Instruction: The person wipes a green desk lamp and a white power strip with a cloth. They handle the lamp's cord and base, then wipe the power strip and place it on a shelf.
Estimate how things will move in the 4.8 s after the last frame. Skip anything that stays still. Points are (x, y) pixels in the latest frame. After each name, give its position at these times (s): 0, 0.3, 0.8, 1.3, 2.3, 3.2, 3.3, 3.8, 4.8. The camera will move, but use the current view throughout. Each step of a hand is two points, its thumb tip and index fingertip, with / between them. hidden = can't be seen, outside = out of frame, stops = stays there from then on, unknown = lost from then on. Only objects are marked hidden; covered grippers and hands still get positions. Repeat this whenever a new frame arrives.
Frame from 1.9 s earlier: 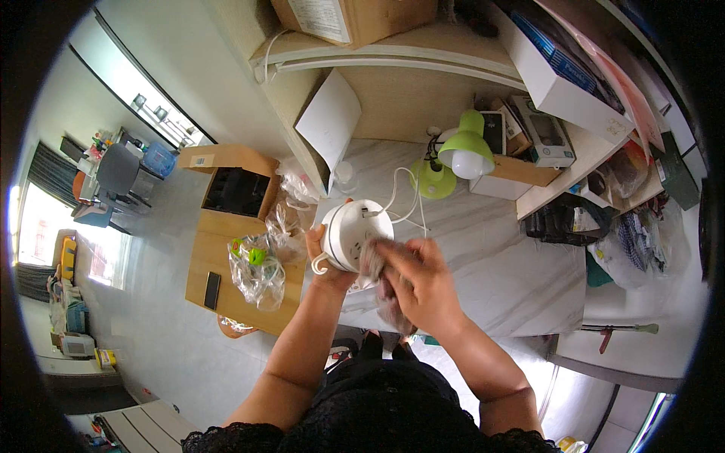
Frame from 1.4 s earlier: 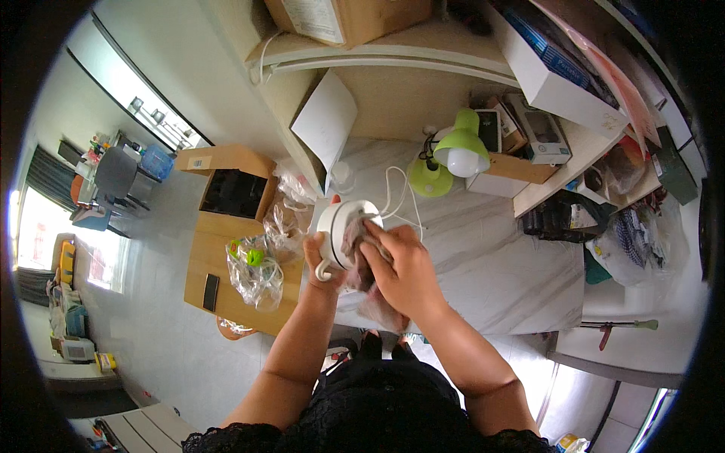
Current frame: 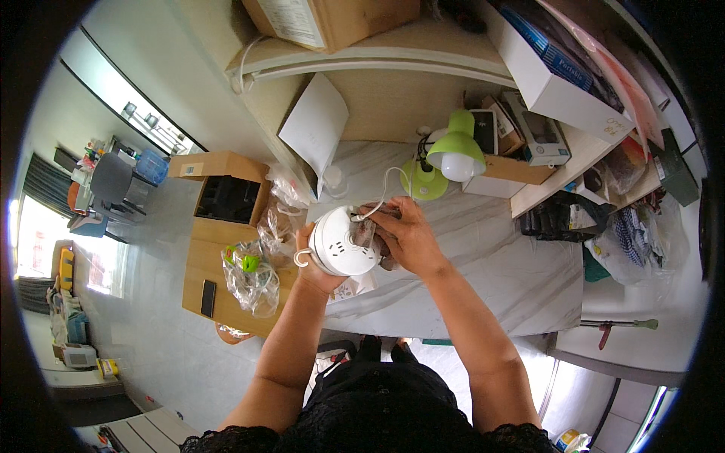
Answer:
brownish-pink cloth: (374, 236) (382, 232) (386, 243) (368, 300) (368, 297) (371, 285) (368, 289) (370, 286) (384, 304)
left hand: (306, 223)/(347, 209) (316, 217)/(356, 214) (318, 214)/(359, 207) (308, 222)/(347, 204) (309, 235)/(344, 205) (315, 236)/(354, 205) (314, 236)/(353, 206) (315, 240)/(354, 210) (302, 232)/(342, 207)
right hand: (381, 232)/(367, 210) (383, 239)/(366, 219) (391, 250)/(370, 233) (375, 296)/(357, 273) (383, 291)/(371, 268) (378, 281)/(369, 256) (377, 283)/(368, 259) (375, 288)/(366, 261) (382, 303)/(377, 276)

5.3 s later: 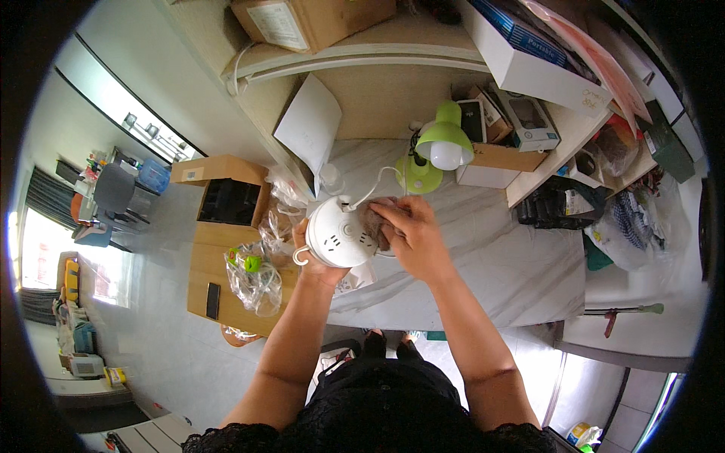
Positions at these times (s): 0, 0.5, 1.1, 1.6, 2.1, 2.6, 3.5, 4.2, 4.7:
round white power strip: (342, 232) (330, 214) (340, 202) (343, 224) (358, 225) (378, 184) (333, 91) (312, 85) (318, 82)
brownish-pink cloth: (379, 223) (338, 240) (370, 252) (408, 275) (439, 280) stops
white sheet of paper: (309, 123) (309, 123) (309, 123) (309, 123) (309, 123) (309, 123) (244, 210) (238, 234) (262, 184)
left hand: (302, 217)/(339, 198) (300, 208)/(328, 193) (301, 179)/(335, 171) (312, 201)/(337, 200) (332, 198)/(351, 200) (321, 159)/(314, 152) (251, 270)/(240, 254) (251, 293)/(236, 279) (264, 239)/(259, 220)
right hand: (388, 231)/(376, 211) (357, 249)/(337, 232) (376, 239)/(375, 220) (407, 257)/(411, 254) (368, 245)/(381, 192) (353, 213)/(374, 149) (298, 109)/(321, 63) (278, 109)/(282, 72) (284, 101)/(283, 69)

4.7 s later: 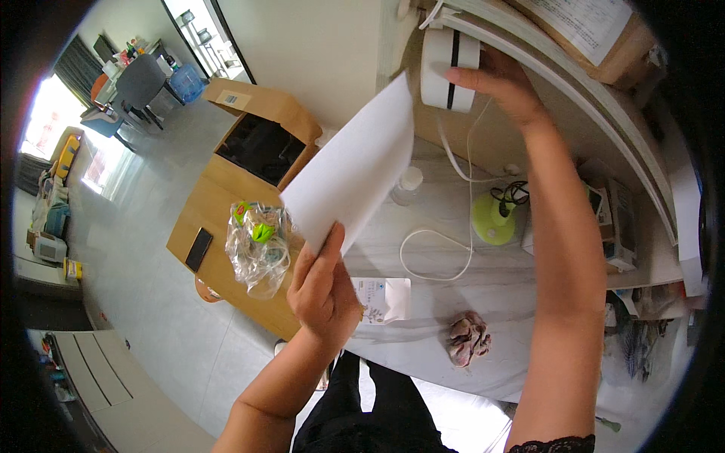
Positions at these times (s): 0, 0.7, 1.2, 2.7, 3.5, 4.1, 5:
round white power strip: (450, 69) (435, 65) (431, 63) (424, 65) stops
brownish-pink cloth: (468, 339) (468, 339) (468, 339) (468, 339) (468, 327) (481, 308) (502, 400)
white sheet of paper: (355, 170) (391, 116) (397, 110) (389, 128) (388, 138) stops
clear bottle with white cap: (406, 186) (406, 186) (406, 186) (406, 186) (406, 186) (453, 264) (458, 314)
left hand: (329, 255)/(336, 229) (385, 180)/(388, 138) (386, 158)/(394, 132) (393, 162)/(358, 131) (417, 209)/(390, 177) (446, 277)/(446, 239) (460, 334)/(453, 284)
right hand: (450, 76)/(452, 33) (431, 83)/(444, 33) (424, 87)/(448, 40) (403, 100)/(458, 45) (447, 332)/(472, 309) (476, 321)/(495, 292) (507, 394)/(513, 375)

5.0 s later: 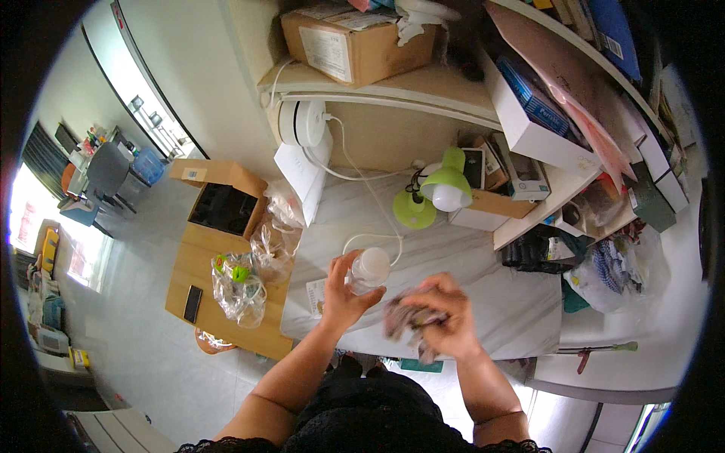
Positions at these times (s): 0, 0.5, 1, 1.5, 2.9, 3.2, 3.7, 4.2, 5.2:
brownish-pink cloth: (412, 320) (430, 273) (409, 268) (398, 286) (349, 210) (376, 175) (396, 176) (372, 173) (346, 213)
clear bottle with white cap: (367, 272) (390, 266) (384, 258) (373, 271) (319, 226) (323, 226) (321, 227) (326, 223) (317, 232)
left hand: (382, 291)/(361, 255) (384, 272)/(384, 251) (381, 271)/(384, 251) (375, 286)/(371, 262) (333, 235)/(314, 218) (335, 237)/(316, 219) (333, 237)/(315, 219) (335, 233)/(317, 216) (328, 243)/(310, 224)
right hand: (423, 319)/(411, 297) (426, 263)/(427, 253) (411, 263)/(409, 252) (404, 258)/(392, 265) (342, 214)/(333, 209) (374, 184)/(375, 181) (389, 178)/(398, 172) (370, 181)/(370, 172) (355, 219)/(346, 212)

